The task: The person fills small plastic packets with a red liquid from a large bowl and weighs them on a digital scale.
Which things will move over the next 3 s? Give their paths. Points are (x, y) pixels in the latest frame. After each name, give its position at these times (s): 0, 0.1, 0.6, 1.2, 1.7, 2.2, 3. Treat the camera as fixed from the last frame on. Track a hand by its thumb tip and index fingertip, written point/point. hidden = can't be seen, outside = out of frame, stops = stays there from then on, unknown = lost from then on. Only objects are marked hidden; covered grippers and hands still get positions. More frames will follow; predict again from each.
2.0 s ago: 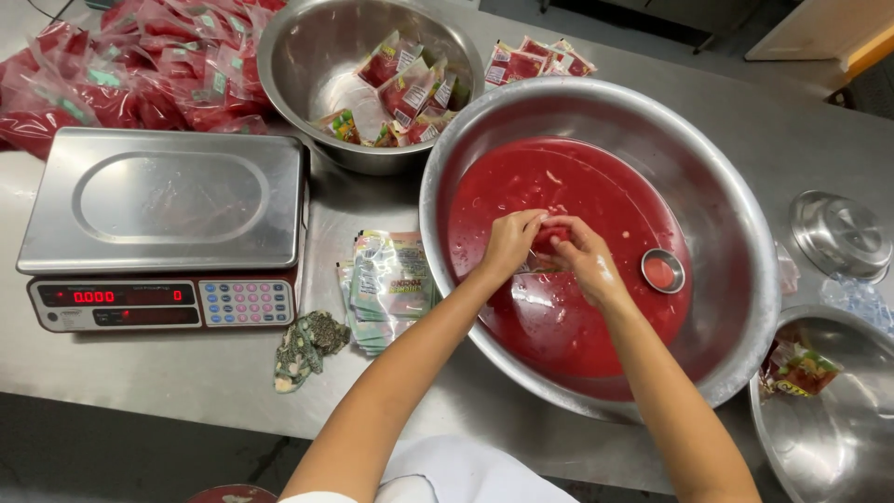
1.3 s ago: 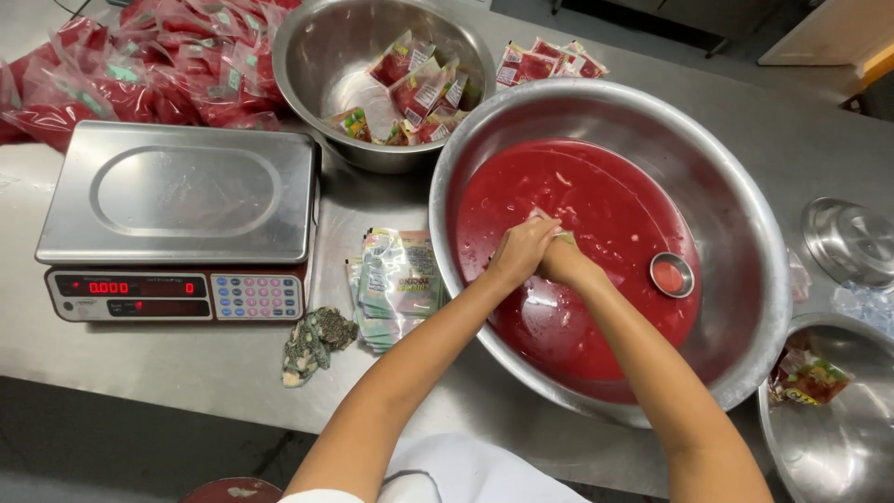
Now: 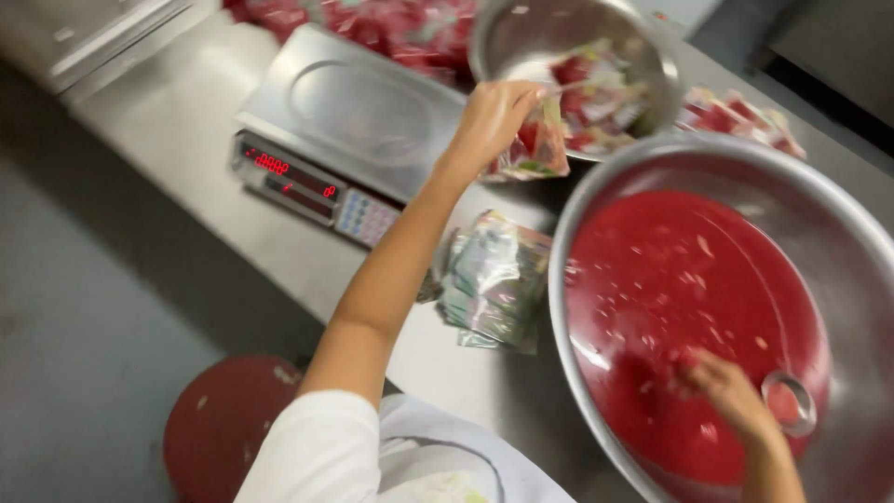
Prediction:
printed plastic packet: (531, 140) (465, 127) (387, 125) (385, 127) (391, 124) (409, 126) (418, 137)
left hand: (539, 89)/(512, 114) (476, 96)/(468, 115) (444, 170)/(431, 132) (425, 161)/(414, 119) (433, 138)/(425, 112) (418, 149)/(415, 108) (417, 97)/(419, 99)
right hand: (685, 366)/(672, 356) (638, 375)/(629, 369) (656, 315)/(656, 320) (685, 308)/(681, 324) (692, 315)/(686, 306) (728, 314)/(724, 301) (678, 347)/(666, 338)

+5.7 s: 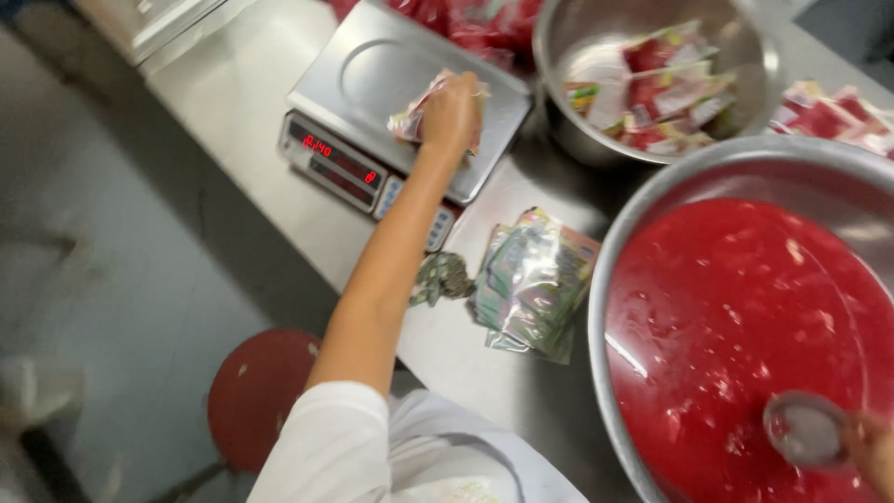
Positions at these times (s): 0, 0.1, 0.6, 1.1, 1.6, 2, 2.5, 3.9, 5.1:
printed plastic packet: (430, 112) (503, 114) (715, 277) (697, 270) (700, 274) (693, 283) (691, 285) (518, 108) (438, 100)
small metal cup: (806, 429) (803, 387) (712, 303) (717, 305) (757, 308) (813, 293) (797, 266) (764, 357) (764, 357)
left hand: (467, 113)/(468, 102) (506, 75)/(504, 91) (767, 244)/(775, 243) (748, 230)/(751, 225) (764, 239)/(759, 238) (754, 252)/(732, 269) (738, 256)/(730, 265) (534, 48)/(536, 55) (413, 57)/(402, 34)
right hand: (841, 425)/(833, 424) (842, 399)/(853, 408) (729, 323)/(739, 317) (732, 327)/(740, 318) (781, 327)/(785, 318) (858, 313)/(861, 301) (837, 299)/(845, 285) (555, 126)/(543, 114) (450, 115)/(480, 56)

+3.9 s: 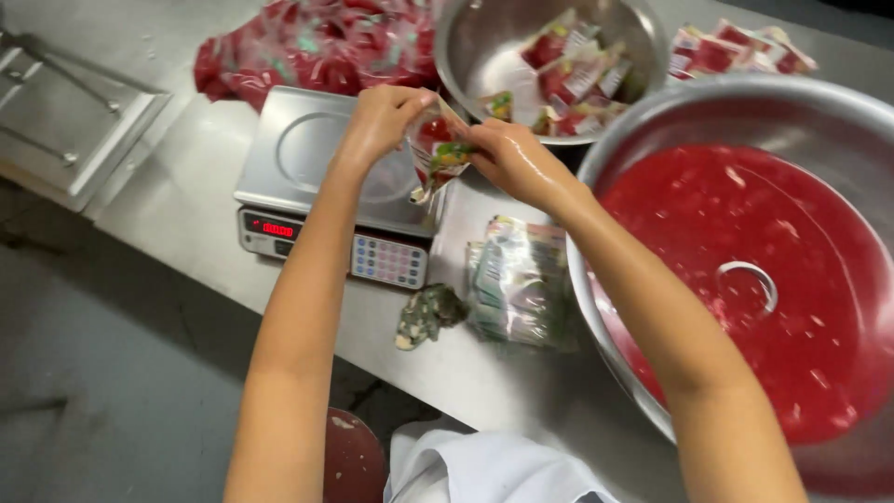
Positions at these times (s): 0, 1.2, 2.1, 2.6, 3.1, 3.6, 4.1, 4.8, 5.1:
printed plastic packet: (439, 148) (364, 161) (534, 35) (545, 57) stops
printed plastic packet: (528, 277) (528, 277) (528, 277) (528, 277) (528, 277) (528, 277) (529, 274) (489, 211) (495, 220)
left hand: (430, 97)/(436, 100) (329, 134)/(312, 116) (225, 207)/(233, 199) (221, 246)/(226, 242) (334, 190)/(332, 169) (520, 302)/(529, 283) (512, 306)/(529, 284) (516, 252)/(519, 249) (524, 245)/(529, 240)
right hand: (473, 158)/(459, 151) (380, 174)/(389, 113) (532, 13)/(529, 11) (564, 0)/outside (796, 80)/(774, 80) (658, 350)/(656, 340) (612, 318)/(607, 309) (520, 271)/(514, 256) (512, 250)/(509, 232)

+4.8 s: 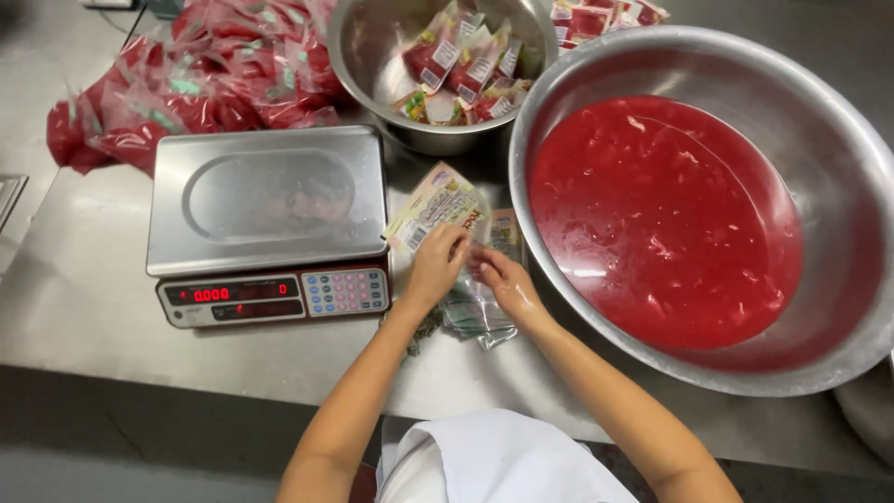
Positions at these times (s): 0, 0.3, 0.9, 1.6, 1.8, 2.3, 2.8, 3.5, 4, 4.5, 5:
printed plastic packet: (436, 212) (446, 218) (514, 160) (595, 174) (594, 168) (592, 170) (597, 176) (618, 185) (622, 196) (618, 191) (618, 184)
left hand: (471, 244)/(472, 241) (479, 236)/(481, 230) (512, 154)/(535, 123) (589, 167)/(604, 143) (583, 166)/(598, 138) (587, 166)/(605, 139) (587, 171)/(604, 147) (615, 172)/(624, 152) (619, 177)/(629, 170) (617, 160)/(616, 165) (609, 156)/(610, 157)
right hand: (482, 262)/(471, 249) (467, 244)/(459, 227) (591, 199)/(565, 192) (708, 220)/(708, 209) (629, 258)/(624, 253) (613, 182)/(619, 189) (616, 246)/(607, 245) (670, 223)/(662, 208) (680, 153)/(678, 132) (612, 191)/(605, 185) (675, 114)/(678, 113)

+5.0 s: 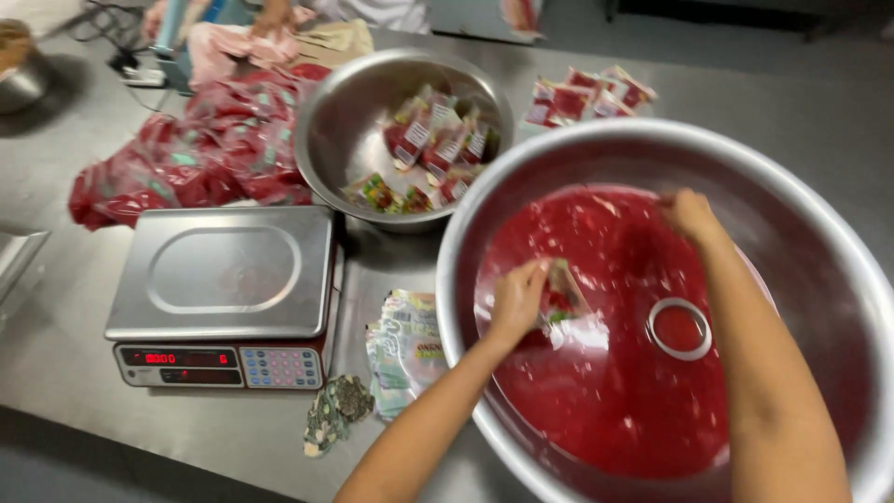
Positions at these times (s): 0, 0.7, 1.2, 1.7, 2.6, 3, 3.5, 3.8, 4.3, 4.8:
printed plastic packet: (559, 295) (561, 279) (562, 288) (566, 289) (553, 298) (521, 277) (241, 272) (221, 281) (235, 272) (244, 271)
left hand: (548, 266)/(555, 264) (548, 248)/(556, 245) (546, 255)/(554, 250) (552, 256)/(559, 250) (548, 265)/(558, 261) (505, 229)/(515, 222) (270, 263)/(262, 246) (269, 262)/(228, 239) (268, 260)/(258, 229) (269, 242)/(270, 240)
right hand: (653, 210)/(659, 207) (616, 232)/(611, 227) (591, 310)/(585, 294) (612, 304)/(599, 285) (561, 304)/(546, 277) (658, 262)/(641, 248) (572, 348)/(563, 332) (587, 304)/(579, 283) (596, 340)/(586, 328) (582, 325)/(560, 321)

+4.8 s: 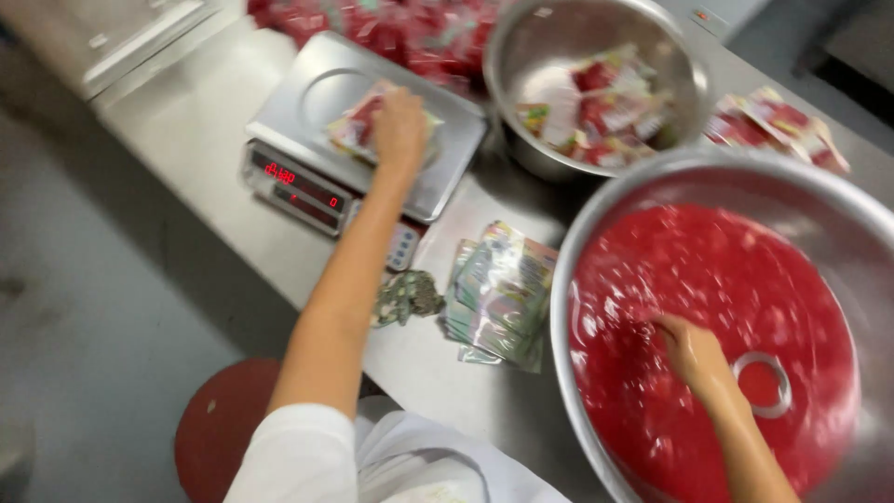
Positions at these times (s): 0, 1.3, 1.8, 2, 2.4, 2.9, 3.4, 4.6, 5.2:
printed plastic packet: (377, 126) (577, 174) (385, 127) (386, 129) (386, 124) (457, 125) (672, 252) (662, 297) (652, 299)
small metal cup: (760, 384) (760, 384) (760, 384) (760, 384) (772, 337) (661, 310) (661, 316) (821, 291) (724, 326)
left hand: (414, 111)/(413, 110) (571, 130)/(571, 148) (424, 123)/(423, 92) (411, 133)/(422, 90) (414, 136)/(422, 106) (448, 86)/(460, 84) (696, 219)/(696, 215) (681, 265)/(680, 272) (672, 267)/(675, 273)
right hand: (666, 333)/(643, 320) (802, 354)/(788, 335) unknown

